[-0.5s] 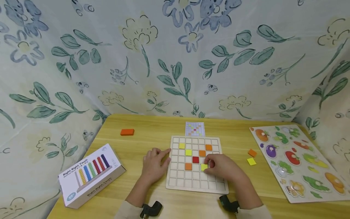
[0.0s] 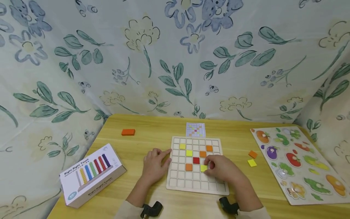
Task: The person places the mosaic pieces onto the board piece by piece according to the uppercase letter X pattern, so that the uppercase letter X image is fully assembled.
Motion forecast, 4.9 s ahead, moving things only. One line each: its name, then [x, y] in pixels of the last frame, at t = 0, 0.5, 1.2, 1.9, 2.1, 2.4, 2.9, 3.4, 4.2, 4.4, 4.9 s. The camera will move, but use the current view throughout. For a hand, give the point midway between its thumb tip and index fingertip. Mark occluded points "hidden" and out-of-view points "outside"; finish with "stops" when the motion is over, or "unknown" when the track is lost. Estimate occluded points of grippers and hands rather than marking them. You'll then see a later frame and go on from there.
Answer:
orange square mosaic tile: [253, 155] [253, 155] [253, 153] [253, 154] [253, 154] [253, 154] [239, 151] [217, 153] [185, 173] [183, 175] [181, 174]
right hand: [208, 171] [231, 160] [259, 156] [260, 156] [261, 156] [260, 157] [244, 153] [221, 156] [190, 175] [187, 177] [188, 173]

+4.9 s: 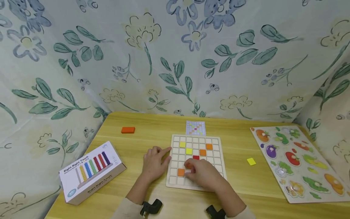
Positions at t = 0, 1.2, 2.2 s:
yellow square mosaic tile: [251, 161] [251, 161] [225, 169]
right hand: [188, 172] [257, 161] [230, 173]

